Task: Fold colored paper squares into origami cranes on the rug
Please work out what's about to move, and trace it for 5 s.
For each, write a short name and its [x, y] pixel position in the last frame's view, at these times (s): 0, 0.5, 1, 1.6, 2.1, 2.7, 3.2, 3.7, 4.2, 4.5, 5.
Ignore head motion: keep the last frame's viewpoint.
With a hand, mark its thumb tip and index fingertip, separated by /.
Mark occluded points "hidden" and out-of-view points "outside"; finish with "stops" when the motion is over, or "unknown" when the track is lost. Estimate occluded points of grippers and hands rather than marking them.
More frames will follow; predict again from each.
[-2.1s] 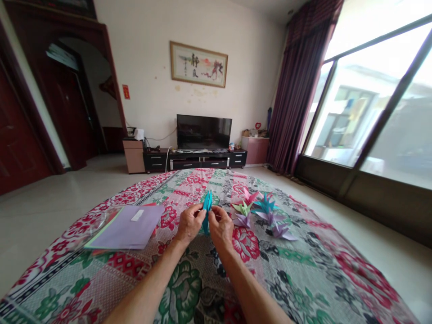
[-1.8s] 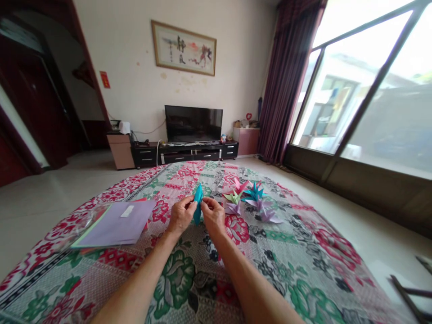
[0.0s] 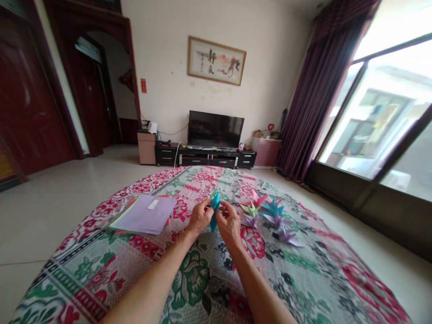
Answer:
left hand: [212, 208]/[217, 202] [215, 205]/[219, 204] [213, 205]/[214, 208] [215, 206]/[216, 207] [215, 206]/[216, 205] [216, 205]/[217, 207] [218, 212]/[223, 207] [221, 211]/[224, 202] [218, 210]/[220, 202] [216, 207]/[219, 201] [215, 205]/[217, 198]

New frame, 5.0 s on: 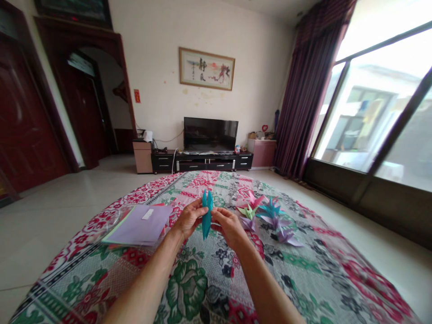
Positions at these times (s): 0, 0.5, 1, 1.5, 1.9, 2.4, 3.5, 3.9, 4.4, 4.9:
teal folded paper: [207, 213] [213, 210] [216, 209] [218, 205] [219, 208] [214, 213] [215, 217] stops
left hand: [209, 210]/[211, 203] [211, 208]/[211, 207] [216, 214]/[219, 208] [214, 210]/[218, 205] [219, 216]/[220, 204] [213, 211]/[215, 208] [211, 213]/[215, 212] [209, 213]/[214, 212] [210, 215]/[215, 215] [212, 216]/[217, 212]

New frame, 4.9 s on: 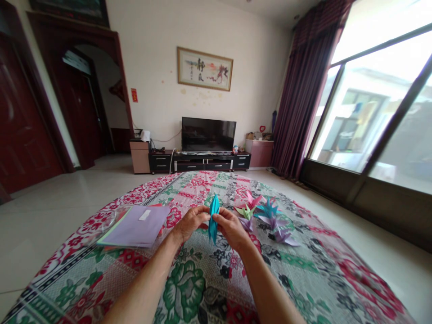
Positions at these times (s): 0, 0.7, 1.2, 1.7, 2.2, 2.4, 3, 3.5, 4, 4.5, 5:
left hand: [210, 216]/[215, 213] [209, 214]/[214, 209] [209, 214]/[212, 211] [210, 213]/[214, 208] [210, 211]/[213, 205] [210, 211]/[211, 203] [209, 210]/[208, 200] [210, 207]/[213, 204] [210, 207]/[208, 203] [210, 210]/[212, 208] [210, 213]/[213, 206]

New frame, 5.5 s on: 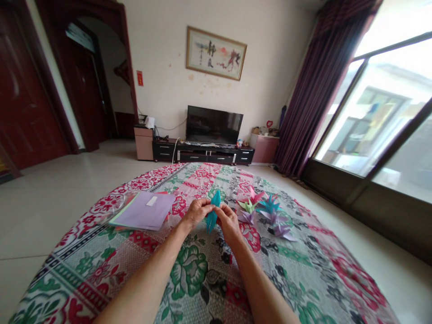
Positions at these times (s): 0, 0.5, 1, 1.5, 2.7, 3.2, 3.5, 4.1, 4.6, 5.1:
teal folded paper: [214, 210] [208, 217] [207, 222] [207, 222] [207, 219] [211, 217] [211, 217] [212, 214] [217, 210] [217, 210]
left hand: [217, 206]/[217, 208] [214, 206]/[213, 210] [211, 211]/[211, 215] [211, 208]/[210, 215] [209, 203]/[207, 212] [208, 205]/[207, 199] [209, 206]/[207, 204] [210, 209]/[212, 207] [209, 214]/[217, 212] [212, 216]/[220, 212]
right hand: [216, 208]/[215, 210] [210, 214]/[210, 215] [205, 223]/[208, 222] [207, 224]/[209, 223] [207, 218]/[205, 224] [211, 216]/[212, 222] [210, 216]/[211, 222] [212, 216]/[211, 219] [216, 210]/[214, 213] [217, 211]/[213, 210]

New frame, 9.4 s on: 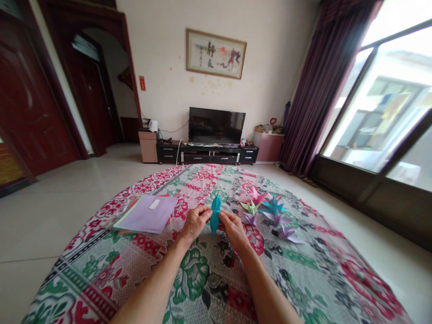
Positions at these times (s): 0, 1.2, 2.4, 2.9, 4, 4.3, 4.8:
teal folded paper: [215, 213] [214, 215] [218, 210] [211, 205] [214, 217] stops

